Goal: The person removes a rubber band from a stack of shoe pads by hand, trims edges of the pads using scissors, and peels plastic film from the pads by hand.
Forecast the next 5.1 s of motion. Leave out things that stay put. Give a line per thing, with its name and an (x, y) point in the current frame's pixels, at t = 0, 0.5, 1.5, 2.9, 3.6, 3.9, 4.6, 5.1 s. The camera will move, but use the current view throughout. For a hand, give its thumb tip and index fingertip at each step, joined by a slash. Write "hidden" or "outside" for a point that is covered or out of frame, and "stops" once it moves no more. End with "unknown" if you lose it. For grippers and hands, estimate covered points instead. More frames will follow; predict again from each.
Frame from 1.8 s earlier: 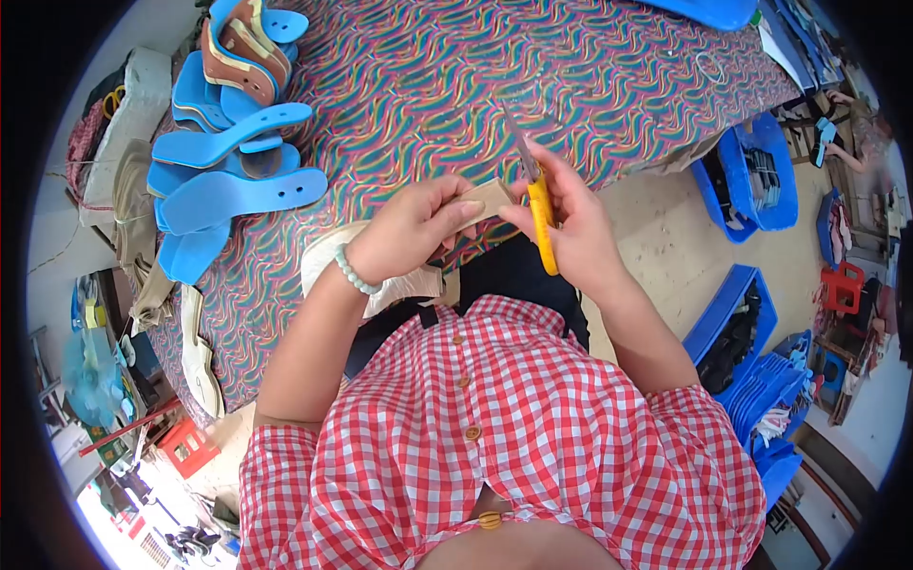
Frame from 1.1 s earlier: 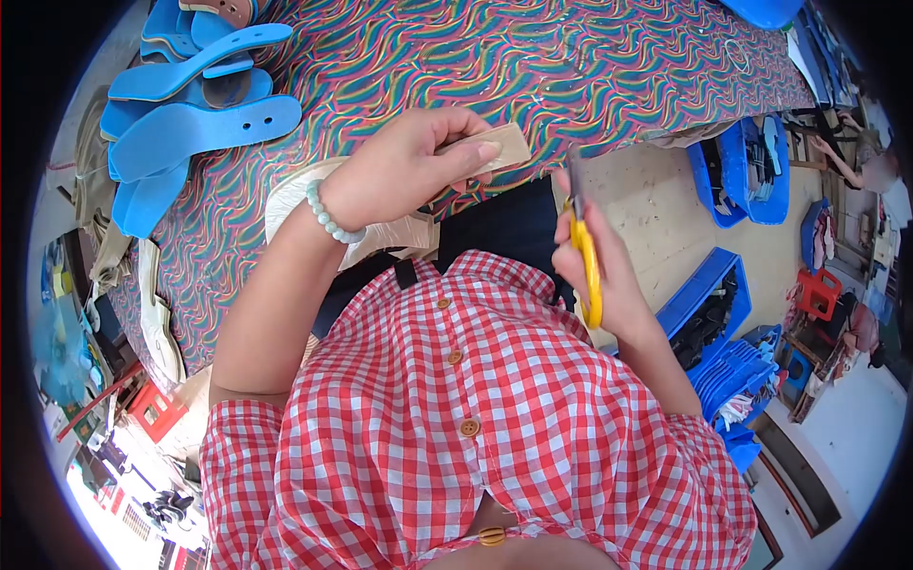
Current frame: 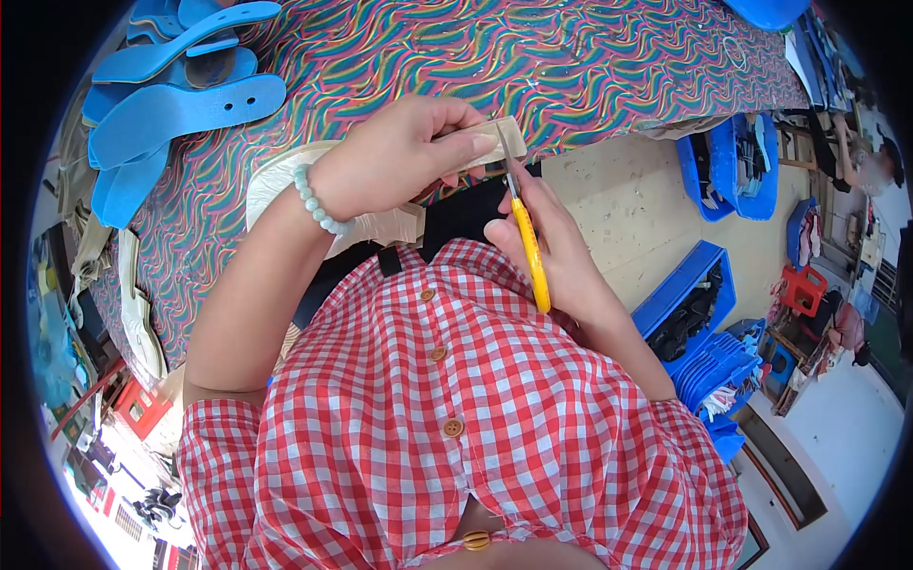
yellow-handled scissors: (522, 221) (518, 218) (528, 221) outside stops
stack of beige shoe pads: (374, 225) (378, 221) (382, 216) (342, 140) (305, 232) (267, 216) (226, 189) (308, 172)
left hand: (490, 145)/(481, 157) (491, 139)/(482, 154) (512, 158)/(497, 171) (279, 271)/(291, 248) (293, 279)/(302, 258) (222, 268)/(223, 246) (218, 267)/(155, 220) (268, 288)/(222, 263)
right hand: (475, 236)/(508, 163) (474, 226)/(505, 177) (486, 220)/(506, 192) (548, 141)/(542, 107) (320, 211)/(296, 167) (300, 173)/(284, 142) (217, 241)/(196, 218) (303, 270)/(277, 210)

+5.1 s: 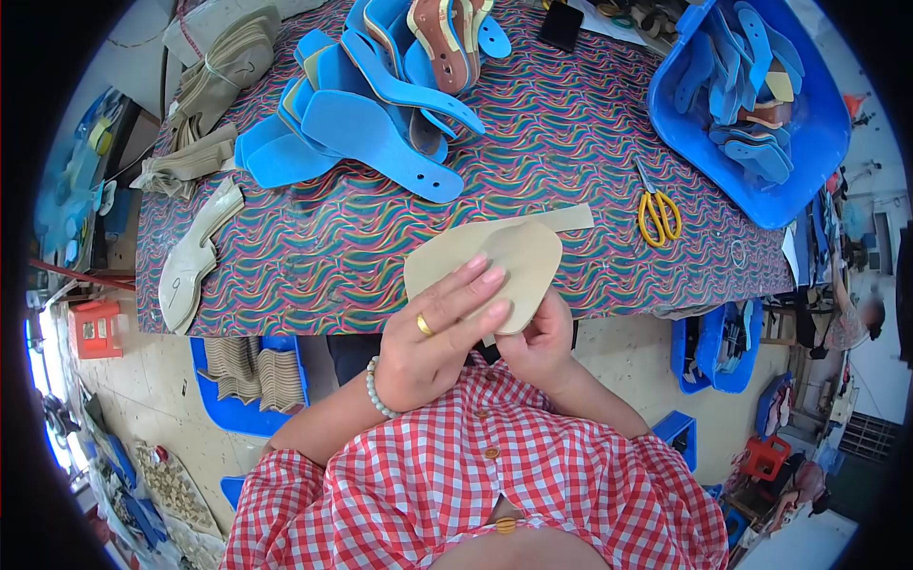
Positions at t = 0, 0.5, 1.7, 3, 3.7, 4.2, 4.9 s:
stack of beige shoe pads: (516, 274) (466, 250) (193, 412) (456, 291) (457, 257) (451, 252) (438, 251)
stack of beige shoe pads: (459, 249) (459, 249) (459, 278) (266, 260) stops
left hand: (473, 321)/(511, 296) (440, 274)/(452, 250) (154, 322)/(161, 336) (411, 299)/(429, 278) (445, 295)/(456, 280) (435, 286)/(447, 271) (424, 279)/(439, 264)
right hand: (489, 323)/(495, 283) (472, 309)/(477, 286) (459, 330)/(457, 262) (471, 286)/(473, 253) (462, 278)/(468, 267) (456, 274)/(455, 262) (436, 273)/(435, 250)

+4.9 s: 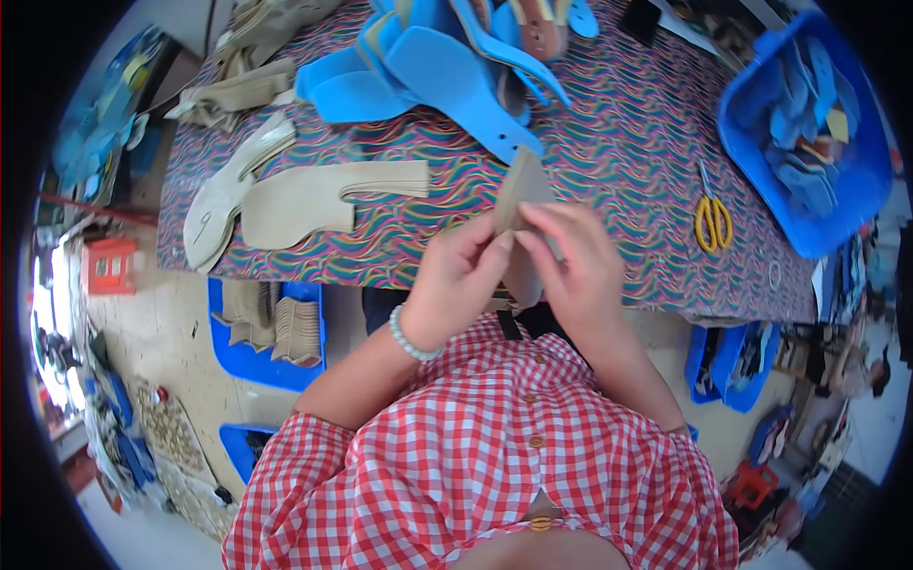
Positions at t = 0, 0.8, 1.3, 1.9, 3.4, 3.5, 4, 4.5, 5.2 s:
yellow-handled scissors: (710, 214) (655, 307) (608, 312) (673, 220) (702, 238) stops
stack of beige shoe pads: (521, 214) (544, 246) (553, 259) (539, 259) (537, 247) (538, 237) (582, 167) (588, 187) (589, 174)
left hand: (511, 240)/(526, 227) (535, 232)/(545, 214) (548, 257)/(559, 245) (527, 244)/(542, 229) (521, 203)/(537, 202) (512, 185)/(529, 173) (573, 129)/(589, 108) (609, 126)/(612, 84) (217, 237)/(203, 216)
right hand: (526, 236)/(529, 211) (672, 347)/(613, 279) (616, 336)/(551, 286) (645, 223)/(663, 202) (632, 343)/(652, 337) (633, 358)/(652, 352) (626, 373)/(629, 367) (672, 317)/(680, 301) (680, 245)/(698, 225)

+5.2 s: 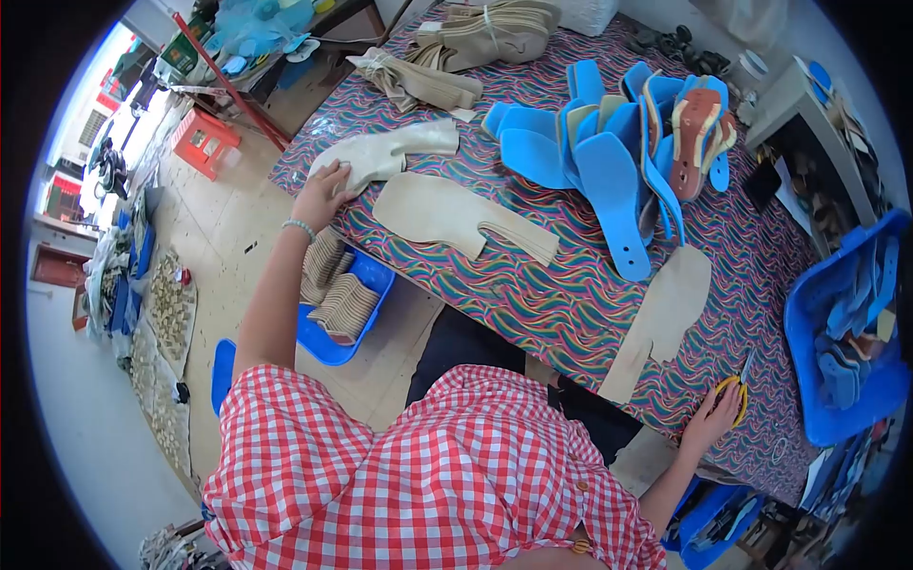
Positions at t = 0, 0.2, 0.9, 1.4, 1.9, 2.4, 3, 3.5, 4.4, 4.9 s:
yellow-handled scissors: (735, 390) (735, 390) (735, 390) (735, 390) (735, 390) (730, 392) (653, 422) (641, 416) (648, 421) (662, 423)
beige shoe pad stack marked 9: (371, 154) (358, 138) (351, 84) (625, 335) (644, 347) (601, 324) (639, 356) (627, 362) (628, 365) (630, 356)
left hand: (348, 191)/(344, 166) (342, 173)/(338, 152) (292, 93)/(303, 78) (550, 304)/(590, 313) (595, 289)/(625, 302) (593, 296)/(605, 283) (616, 333)/(622, 325) (607, 350)/(611, 341) (606, 351)/(615, 339) (605, 332)/(612, 321)
right hand: (714, 392)/(735, 381) (715, 390)/(735, 380) (746, 401)/(772, 395) (636, 322)/(612, 283) (624, 363)/(635, 333) (731, 397)/(744, 389) (656, 442)/(614, 384) (627, 432)/(603, 390) (631, 430)/(607, 394) (637, 440)/(622, 392)

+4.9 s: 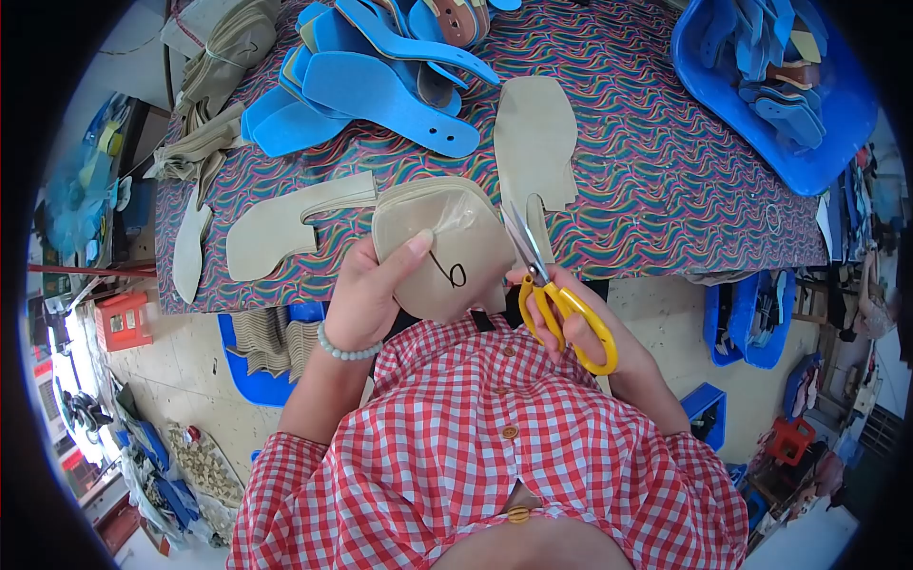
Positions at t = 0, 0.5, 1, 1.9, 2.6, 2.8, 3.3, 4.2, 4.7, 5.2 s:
yellow-handled scissors: (552, 296) (639, 240) (502, 206) (519, 288) (521, 296) (633, 236) (659, 165) stops
beige shoe pad stack marked 9: (442, 249) (463, 272) (443, 278) (452, 243) (453, 263) (424, 254) (466, 250) (472, 259) (468, 240) (469, 390)
clear plastic film: hidden hidden hidden hidden hidden hidden hidden (474, 299) (602, 315) hidden
left hand: (423, 237)/(436, 217) (445, 267)/(455, 246) (441, 224)/(471, 194) (427, 222)/(444, 201) (426, 241)/(450, 222) (393, 232)/(413, 216) (443, 239)/(457, 211) (440, 239)/(457, 226) (389, 222)/(400, 191) (405, 437)/(437, 400)
right hand: (549, 328)/(511, 277) (669, 262)/(606, 178) (471, 245)/(453, 152) (510, 298)/(483, 265) (505, 345)/(480, 269) (646, 278)/(598, 199) (560, 204)/(571, 174) (512, 318)/(504, 313) (621, 340)/(620, 336) (528, 284)/(517, 200)

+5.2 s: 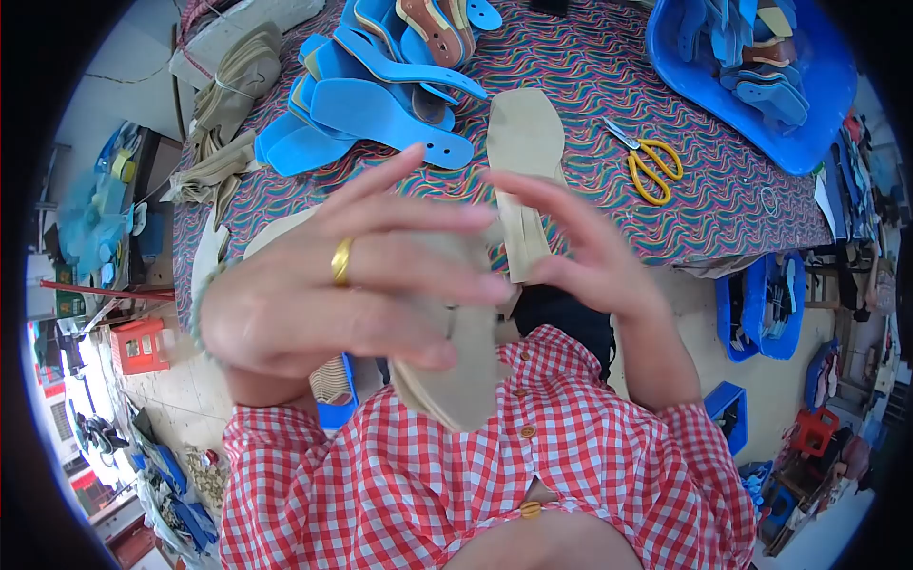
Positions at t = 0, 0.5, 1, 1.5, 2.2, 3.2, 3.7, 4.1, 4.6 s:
beige shoe pad stack marked 9: (449, 328) (424, 204) (436, 221) (451, 227) (457, 226) (476, 206) (477, 213) (546, 192) (725, 185)
thin stack of beige shoe pads: hidden hidden hidden hidden hidden hidden hidden (424, 198) (269, 211)
left hand: (390, 361)/(425, 345) (355, 206)/(394, 176) (410, 228)/(422, 186) (428, 236)/(437, 192) (440, 238)/(449, 195) (462, 256)/(458, 201) (466, 258)/(471, 208) (377, 198)/(398, 171) (218, 218)/(228, 189)
right hand: (515, 263)/(498, 189) (451, 205)/(466, 168) (449, 216)/(460, 184) (475, 203)/(489, 191) (468, 209)/(489, 186) (487, 228)/(477, 216) (486, 224)/(475, 217) (602, 187)/(583, 161) (725, 181)/(730, 173)

